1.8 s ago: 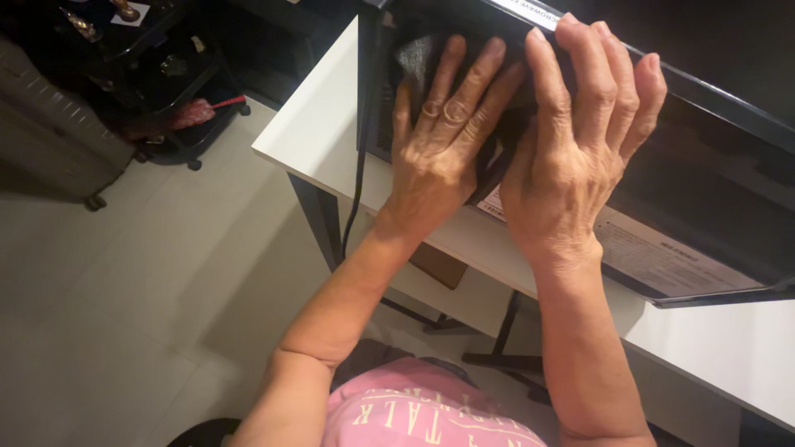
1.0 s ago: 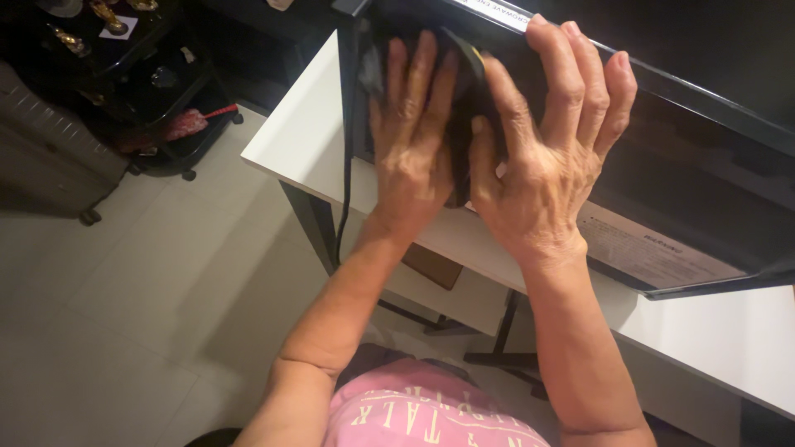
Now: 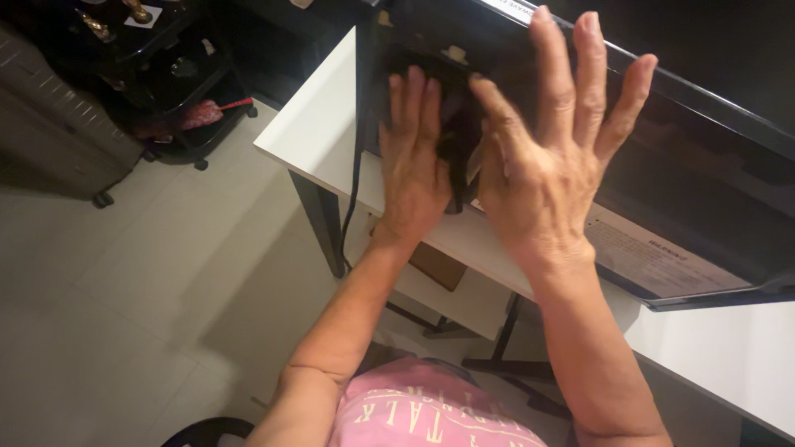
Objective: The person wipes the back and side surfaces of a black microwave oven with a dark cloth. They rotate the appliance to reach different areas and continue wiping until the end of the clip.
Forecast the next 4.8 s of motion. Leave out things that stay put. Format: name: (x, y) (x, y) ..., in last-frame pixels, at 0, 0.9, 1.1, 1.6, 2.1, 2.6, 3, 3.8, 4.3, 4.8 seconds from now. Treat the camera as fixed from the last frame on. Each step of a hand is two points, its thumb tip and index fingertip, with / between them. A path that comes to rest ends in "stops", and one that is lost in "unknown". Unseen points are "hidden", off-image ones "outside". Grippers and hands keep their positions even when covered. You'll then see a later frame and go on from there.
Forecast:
dark cleaning cloth: (431, 114) (396, 96) (394, 95) (394, 106) (400, 121) (404, 134) (421, 147) (460, 154) (455, 171) (449, 172)
left hand: (436, 150)/(427, 85) (415, 122)/(391, 67) (414, 122)/(389, 69) (415, 130)/(388, 75) (415, 140)/(390, 93) (432, 167)/(393, 115) (434, 180)/(415, 126) (472, 185)/(494, 146) (468, 204)/(479, 164) (467, 204)/(472, 157)
right hand: (494, 125)/(476, 94) (455, 138)/(438, 100) (453, 138)/(440, 105) (458, 165)/(441, 131) (446, 199)/(438, 162) (428, 206)/(426, 171) (437, 235)/(427, 199) (473, 251)/(465, 222) (471, 254)/(463, 225) (455, 249)/(456, 214)

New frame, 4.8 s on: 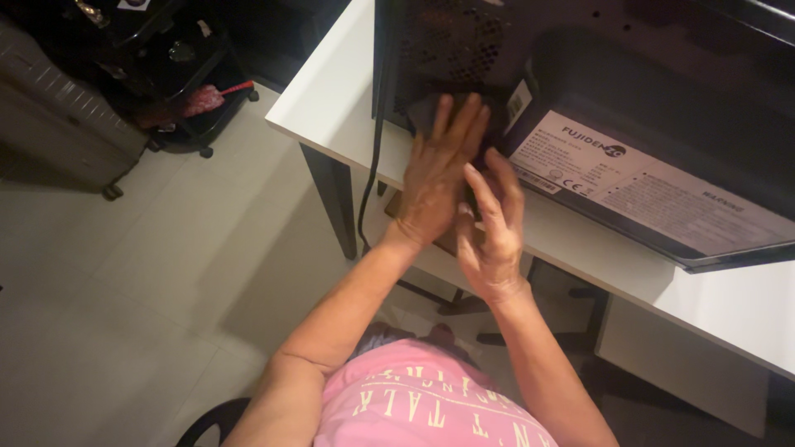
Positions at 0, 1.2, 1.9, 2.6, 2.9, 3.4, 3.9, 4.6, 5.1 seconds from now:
dark cleaning cloth: (457, 127) (425, 110) (401, 113) (463, 171) (488, 115) (657, 25) (655, 24) (736, 86) (737, 93)
left hand: (478, 161)/(481, 108) (442, 140)/(428, 87) (428, 136)/(392, 87) (471, 207)/(463, 154) (465, 159)/(477, 97) (617, 86)/(712, 15) (659, 68)/outside (767, 135)/outside (707, 140)/(776, 130)
right hand: (467, 208)/(468, 168) (428, 197)/(440, 143) (429, 204)/(446, 153) (476, 212)/(478, 173) (558, 205)/(583, 158) (692, 126)/outside (713, 114)/outside (792, 152)/outside outside

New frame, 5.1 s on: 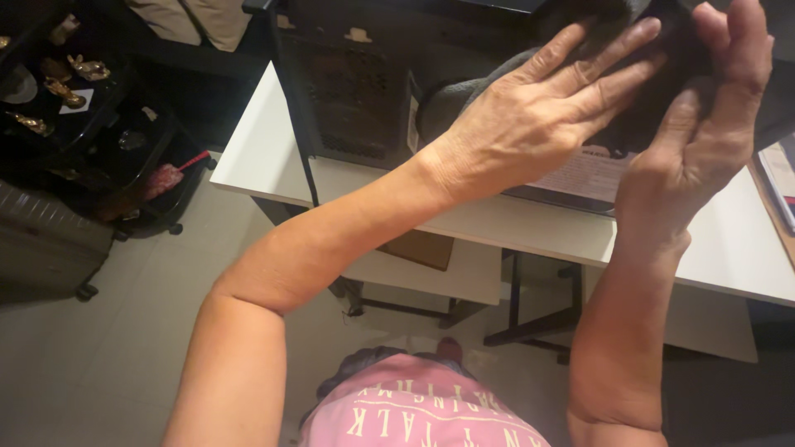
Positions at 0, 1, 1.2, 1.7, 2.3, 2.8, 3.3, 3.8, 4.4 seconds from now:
dark cleaning cloth: (584, 75) (509, 87) (517, 83) (460, 79) (462, 56) (538, 50) (656, 58) (720, 78) (733, 82)
left hand: (576, 118)/(624, 96) (496, 129)/(550, 89) (513, 132)/(573, 87) (455, 108)/(496, 53) (455, 100)/(497, 42) (535, 101)/(603, 45) (637, 108)/(721, 55) (712, 121)/outside (700, 112)/(781, 73)
right hand: (681, 109)/(732, 33) (625, 109)/(658, 44) (622, 112)/(641, 44) (560, 90)/(564, 34) (594, 86)/(596, 15) (724, 106)/(785, 23) outside outside outside

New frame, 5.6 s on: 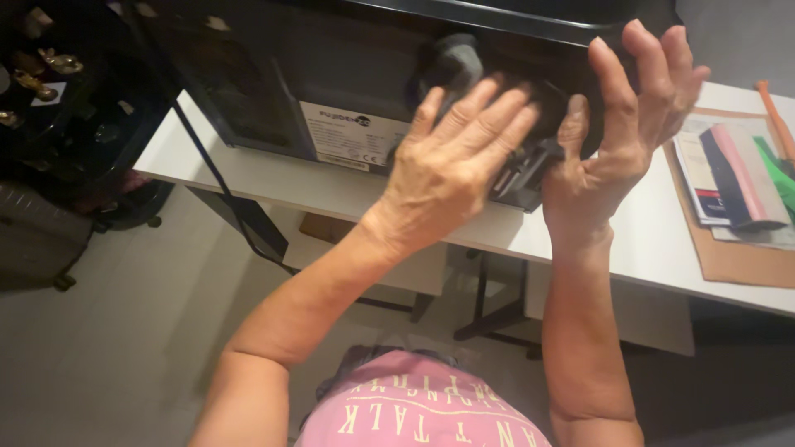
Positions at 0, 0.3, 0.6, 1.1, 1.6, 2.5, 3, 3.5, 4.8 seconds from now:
dark cleaning cloth: (482, 106) (442, 99) (382, 92) (331, 76) (345, 73) (423, 69) (497, 90) (526, 107) (576, 111)
left hand: (491, 148)/(527, 105) (463, 149)/(487, 102) (398, 130)/(412, 79) (372, 96)/(349, 41) (382, 108)/(364, 44) (429, 119)/(458, 64) (496, 137)/(541, 93) (526, 158)/(574, 123) (552, 159)/(587, 124)
right hand: (576, 95)/(589, 48) (528, 99)/(540, 53) (517, 103)/(518, 46) (517, 108)/(518, 46) (519, 107)/(522, 48) (554, 115)/(573, 54) (620, 133)/(663, 60) (658, 123)/(650, 61) (648, 157)/(712, 105)

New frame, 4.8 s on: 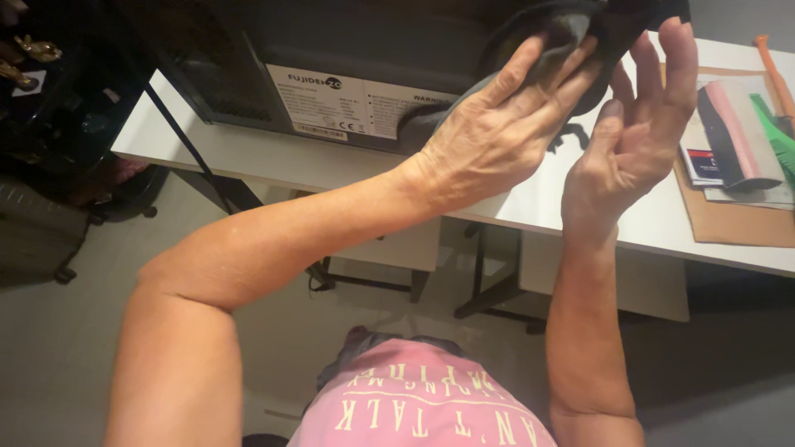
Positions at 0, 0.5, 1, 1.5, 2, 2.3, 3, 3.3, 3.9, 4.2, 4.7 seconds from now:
dark cleaning cloth: (537, 72) (544, 61) (510, 100) (495, 115) (485, 161) (463, 188) (426, 185) (373, 182) (310, 175) (261, 196) (294, 185)
left hand: (515, 127)/(549, 86) (537, 113)/(574, 76) (514, 151)/(537, 114) (496, 162)/(514, 129) (492, 200)/(500, 168) (496, 211)/(517, 183) (464, 218)/(494, 187) (406, 209)/(437, 175) (302, 205)/(328, 164) (251, 187)/(238, 156) (242, 170)/(234, 124)
right hand: (612, 118)/(670, 54) (614, 108)/(672, 49) (591, 117)/(637, 71) (571, 151)/(598, 100) (572, 161)/(600, 103) (576, 168)/(606, 113) (549, 174)/(593, 129) (508, 185)/(559, 145) (471, 178)/(551, 155) (466, 179)/(550, 162) (465, 184)/(525, 154)

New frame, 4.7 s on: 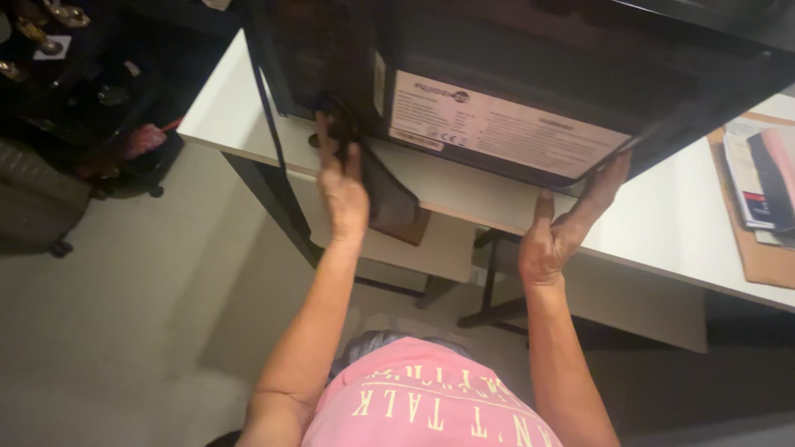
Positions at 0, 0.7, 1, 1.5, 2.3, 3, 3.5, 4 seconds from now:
dark cleaning cloth: (366, 174) (427, 94) (461, 95) (482, 89) (524, 93) (538, 97) (525, 87) (513, 83)
left hand: (321, 154)/(316, 108) (428, 118)/(452, 63) (461, 115)/(494, 65) (479, 123)/(524, 63) (539, 121)/(574, 68) (547, 130)/(585, 73) (535, 121)/(573, 63) (513, 126)/(554, 58)
right hand: (546, 188)/(615, 164) (592, 158)/(649, 110) (595, 157)/(637, 110) (593, 151)/(638, 108) (603, 148)/(648, 106) (617, 120)/(676, 74) (606, 118)/(642, 71) (605, 121)/(639, 78)

